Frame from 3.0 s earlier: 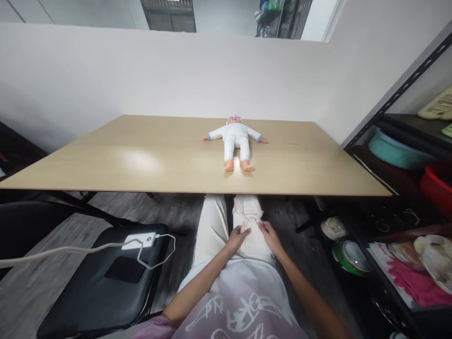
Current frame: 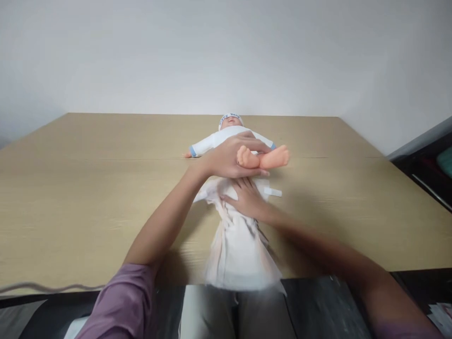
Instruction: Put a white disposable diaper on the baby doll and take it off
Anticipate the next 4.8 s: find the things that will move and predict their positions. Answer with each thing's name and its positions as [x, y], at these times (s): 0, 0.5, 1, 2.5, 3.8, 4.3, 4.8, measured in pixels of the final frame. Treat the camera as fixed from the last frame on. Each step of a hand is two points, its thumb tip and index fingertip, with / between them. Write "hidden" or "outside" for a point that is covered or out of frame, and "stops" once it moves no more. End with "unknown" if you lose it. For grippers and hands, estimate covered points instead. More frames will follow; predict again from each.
white disposable diaper: [240, 235] [240, 226] [241, 211] [234, 196] [232, 177] [240, 181] [240, 187]
baby doll in white outfit: [232, 138] [246, 137] [235, 153] [234, 173] stops
left hand: [269, 177]/[271, 162] [259, 155]/[260, 143] [254, 198]/[262, 184] [223, 218]/[222, 196] [221, 157]/[217, 163] [236, 154]/[235, 155] [258, 178]/[252, 167]

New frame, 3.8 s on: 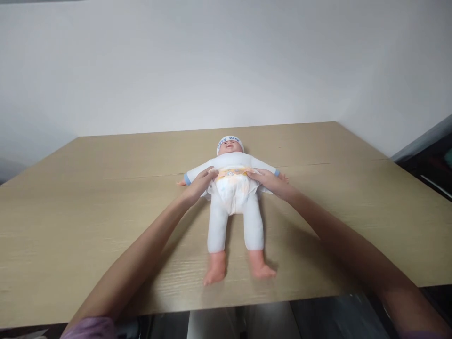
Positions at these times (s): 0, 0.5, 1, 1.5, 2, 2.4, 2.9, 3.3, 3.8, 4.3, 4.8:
white disposable diaper: [232, 189] [240, 194] [241, 199] [239, 201] [239, 203] stops
left hand: [220, 171]/[217, 177] [234, 168]/[233, 168] [258, 190]/[252, 178] [257, 192]/[252, 173] [258, 192]/[252, 177] [257, 192]/[251, 178] [258, 192]/[254, 176] [259, 193]/[257, 182] [258, 193]/[253, 177] stops

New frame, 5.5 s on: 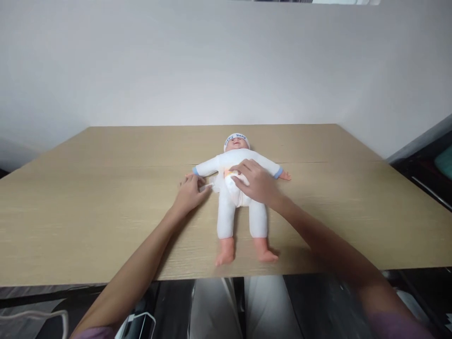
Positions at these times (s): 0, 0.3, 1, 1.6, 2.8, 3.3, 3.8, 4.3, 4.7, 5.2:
left hand: [210, 187]/[203, 186] [210, 177]/[201, 187] [227, 168]/[223, 167] [238, 213]/[234, 214] [238, 199]/[228, 197] [237, 199]/[224, 191] [237, 197]/[231, 199] [235, 192]/[230, 199] [238, 196]/[235, 194] [239, 196]/[237, 194]
right hand: [235, 177]/[231, 174] [221, 179]/[224, 175] [231, 169]/[225, 162] [252, 211]/[250, 210] [248, 199]/[255, 191] [247, 198]/[252, 199] [249, 194]/[251, 198] [245, 197]/[255, 202] [246, 195]/[254, 201] unknown

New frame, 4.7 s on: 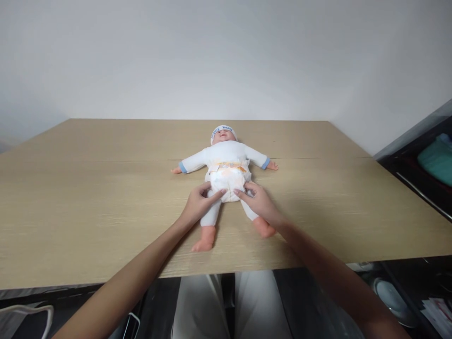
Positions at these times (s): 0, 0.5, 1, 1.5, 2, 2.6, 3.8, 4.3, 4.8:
left hand: [226, 191]/[223, 190] [227, 191]/[226, 190] [220, 182]/[217, 196] [221, 183]/[219, 195] [227, 194]/[226, 191] [230, 202]/[226, 191] [217, 186]/[222, 185] [208, 191]/[208, 185] [205, 164]/[199, 154]

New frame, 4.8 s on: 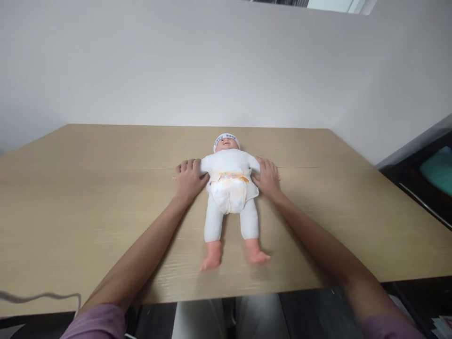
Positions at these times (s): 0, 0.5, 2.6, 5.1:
white disposable diaper: [231, 192] [230, 193] outside hidden
baby doll in white outfit: [230, 179] [229, 181] outside outside
left hand: [206, 174]/[201, 163] [205, 173]/[200, 163] outside outside
right hand: [253, 173]/[256, 159] [254, 171]/[257, 162] outside unknown

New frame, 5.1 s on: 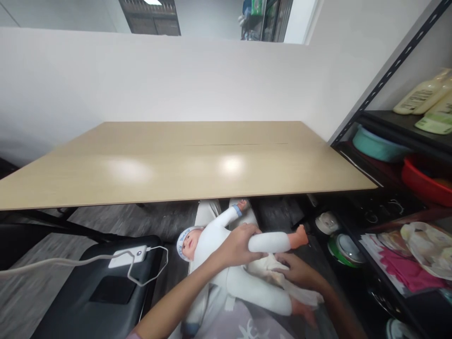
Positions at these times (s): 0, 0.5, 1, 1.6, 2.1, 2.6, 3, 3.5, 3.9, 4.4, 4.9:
white disposable diaper: hidden hidden [250, 226] [242, 219] [244, 224] [247, 224] [248, 229] [245, 210] [245, 210] [245, 210] hidden
baby doll in white outfit: [226, 254] [223, 261] [221, 269] [220, 267] [220, 267] [221, 268] [219, 268] [219, 268] [217, 270] [219, 271] [232, 214]
left hand: [266, 257]/[262, 239] [261, 277]/[260, 255] [259, 289]/[262, 267] [261, 291]/[262, 266] [261, 291]/[262, 267] [261, 290]/[264, 266] [260, 292]/[261, 266] [260, 292]/[259, 273] [261, 294]/[262, 272] [183, 285]/[168, 275] [206, 213]/[196, 199]

